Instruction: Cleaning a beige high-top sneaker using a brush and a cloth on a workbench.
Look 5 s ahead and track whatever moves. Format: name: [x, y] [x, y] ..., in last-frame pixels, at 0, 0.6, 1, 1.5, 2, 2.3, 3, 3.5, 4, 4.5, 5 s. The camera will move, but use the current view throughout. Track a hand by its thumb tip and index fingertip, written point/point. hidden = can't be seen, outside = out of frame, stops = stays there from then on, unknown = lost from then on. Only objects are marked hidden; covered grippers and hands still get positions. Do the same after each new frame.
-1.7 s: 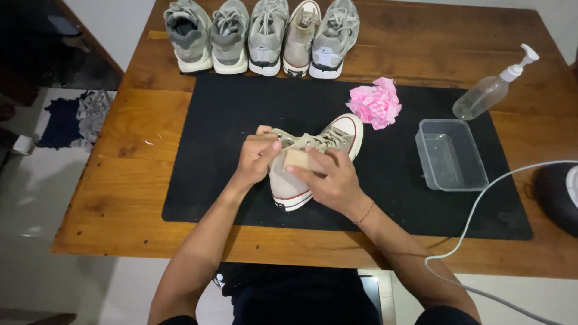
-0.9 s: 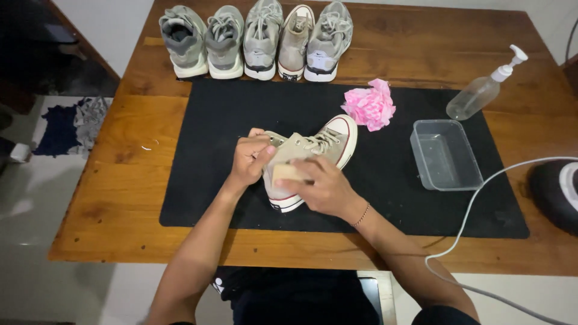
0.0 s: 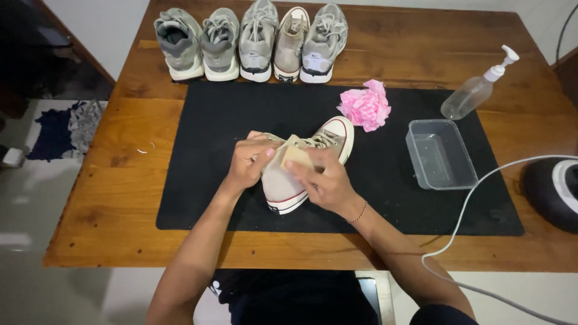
wooden shoe brush: [301, 160] [288, 177] [291, 171] [287, 182] [368, 134] [367, 144] [371, 155] stops
pink cloth: [365, 107] [365, 107] [365, 107] [365, 107] [365, 107] [365, 107] [359, 103] [276, 154] [273, 204] [266, 187] [288, 172]
left hand: [276, 148]/[287, 148] [273, 148]/[285, 152] [270, 149]/[276, 161] [267, 148]/[266, 160] [266, 145]/[258, 162] [262, 143]/[257, 158] [263, 143]/[259, 159] [270, 144]/[263, 164] [266, 140]/[258, 165] [265, 138]/[257, 164] [270, 141]/[260, 166]
right hand: [297, 176]/[289, 166] [288, 187]/[277, 184] [293, 184]/[283, 182] [292, 191]/[286, 190] [362, 139]/[366, 126] [362, 153]/[371, 143] [354, 109]/[355, 102] [277, 163]/[273, 156] [272, 214]/[272, 206] [265, 189]/[263, 175] [291, 177]/[291, 163]

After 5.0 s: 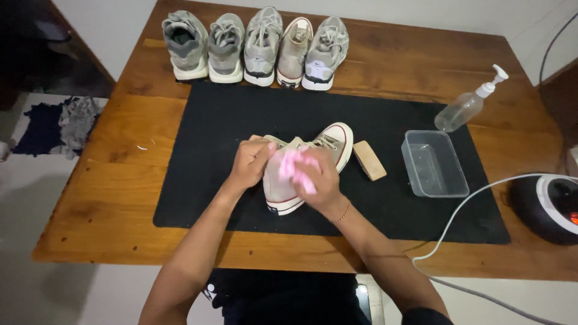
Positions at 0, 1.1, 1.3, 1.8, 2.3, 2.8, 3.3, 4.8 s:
beige high-top sneaker: [304, 166] [305, 170] [305, 168] [304, 166] [297, 165] [294, 163] stops
pink cloth: [295, 170] [307, 154] [295, 172] [290, 172] [315, 173] [300, 184] [324, 155] [318, 156]
left hand: [273, 142]/[262, 166] [287, 159]/[292, 153] [281, 153]/[288, 152] [276, 148]/[281, 152] [264, 144]/[265, 156] [258, 138]/[249, 160] [254, 137]/[242, 159] [254, 135]/[245, 157]
right hand: [293, 178]/[293, 164] [303, 157]/[306, 151] [290, 176]/[292, 168] [287, 178]/[287, 172] [309, 176]/[313, 173] [295, 192]/[300, 188] [316, 158]/[319, 153] [316, 164]/[319, 155]

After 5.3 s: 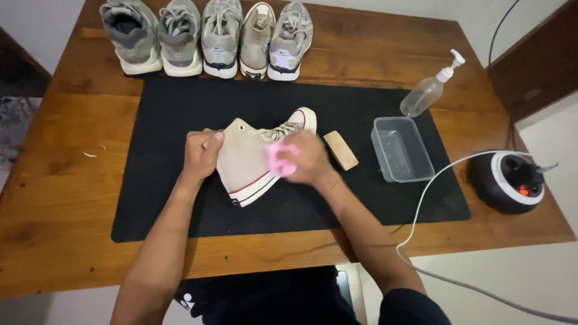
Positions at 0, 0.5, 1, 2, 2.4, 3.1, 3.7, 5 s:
beige high-top sneaker: [263, 156] [265, 152] [264, 157] [265, 155] [260, 153] [267, 158] [269, 156] [281, 161]
wooden shoe brush: [340, 150] [340, 150] [340, 150] [381, 130] [395, 141] [327, 135] [278, 167] [256, 199]
pink cloth: [282, 158] [250, 190] [329, 99] [336, 104] stops
left hand: [221, 133]/[218, 153] [223, 132]/[224, 149] [223, 133]/[226, 150] [228, 132]/[213, 155] [221, 131]/[207, 154] [225, 136]/[227, 148] [233, 134]/[237, 143] [236, 151]/[263, 157]
right hand: [278, 168]/[277, 156] [251, 209]/[247, 194] [335, 98]/[338, 95] [371, 138]/[383, 122] [397, 148]/[395, 135] [330, 148]/[325, 138] [287, 174]/[272, 175] [269, 208]/[250, 209]

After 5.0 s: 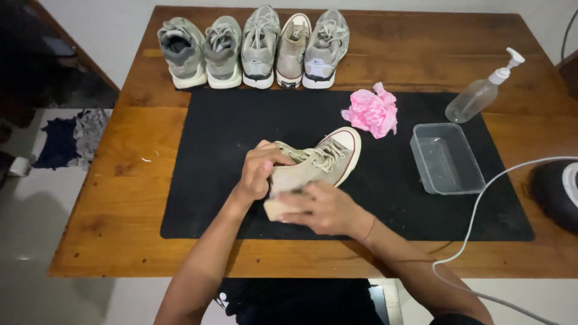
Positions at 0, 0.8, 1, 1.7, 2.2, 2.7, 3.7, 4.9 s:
beige high-top sneaker: [310, 172] [311, 173] [311, 173] [308, 169] [303, 164] [295, 162] stops
wooden shoe brush: [284, 208] [304, 172] [288, 188] [308, 163] [287, 204] [323, 159] [288, 198] [295, 188]
left hand: [265, 162]/[293, 167] [259, 166]/[289, 169] [258, 170]/[294, 170] [263, 147]/[282, 151] [260, 143]/[268, 161] [250, 136]/[248, 161] stops
right hand: [296, 217]/[279, 218] [311, 187]/[298, 187] [303, 197]/[292, 201] [313, 179]/[298, 175] [294, 212]/[281, 212] [323, 173]/[320, 173] [293, 210]/[278, 208] [305, 198]/[288, 198]

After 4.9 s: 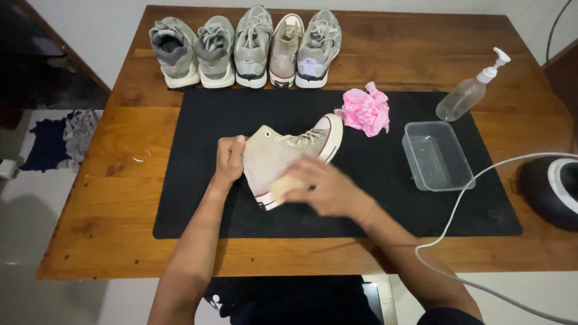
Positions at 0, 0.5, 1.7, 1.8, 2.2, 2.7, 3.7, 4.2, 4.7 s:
beige high-top sneaker: [288, 160] [288, 161] [286, 160] [286, 162] [285, 158] [289, 162] [296, 176] stops
wooden shoe brush: [287, 187] [294, 183] [311, 170] [332, 149] [292, 192] [303, 183] [337, 152] [437, 133] [425, 135]
left hand: [240, 134]/[236, 160] [240, 133]/[235, 160] [238, 134]/[234, 160] [239, 134]/[236, 160] [238, 132]/[235, 158] [243, 133]/[239, 158] [276, 152]/[256, 159] [278, 193]/[268, 121] [275, 195]/[284, 159]
right hand: [298, 197]/[281, 197] [291, 202]/[274, 200] [297, 186]/[298, 160] [322, 157]/[328, 136] [280, 215]/[276, 185] [290, 207]/[283, 181] [329, 160]/[329, 137] [427, 126]/[436, 135] [425, 144]/[432, 123]

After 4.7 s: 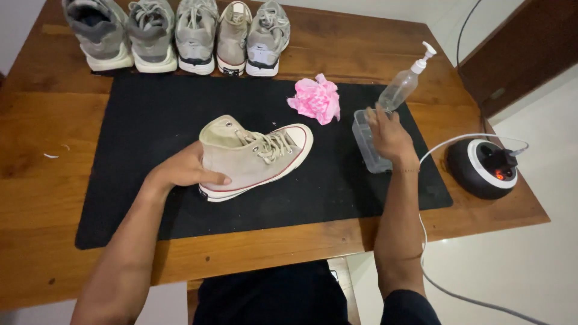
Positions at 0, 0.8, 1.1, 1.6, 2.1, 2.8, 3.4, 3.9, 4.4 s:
beige high-top sneaker: [253, 159] [258, 142] [261, 141] [261, 138] stops
wooden shoe brush: [373, 117] [308, 130] [317, 123] [311, 131] [302, 138] [331, 128] [377, 138] [291, 145] [309, 132]
left hand: [230, 183]/[238, 145] [239, 171]/[224, 111] [254, 166]/[232, 117] [253, 160]/[227, 113] [253, 160]/[227, 112] [255, 162]/[227, 118] [253, 164]/[226, 117] [257, 157]/[226, 110] [254, 159]/[227, 111]
right hand: [373, 125]/[378, 106] [306, 143]/[298, 138] [310, 136]/[305, 124] [308, 144]/[302, 132] [300, 153]/[294, 142] [328, 140]/[325, 122] [371, 145]/[376, 136] [295, 160]/[283, 144] [307, 145]/[298, 128]

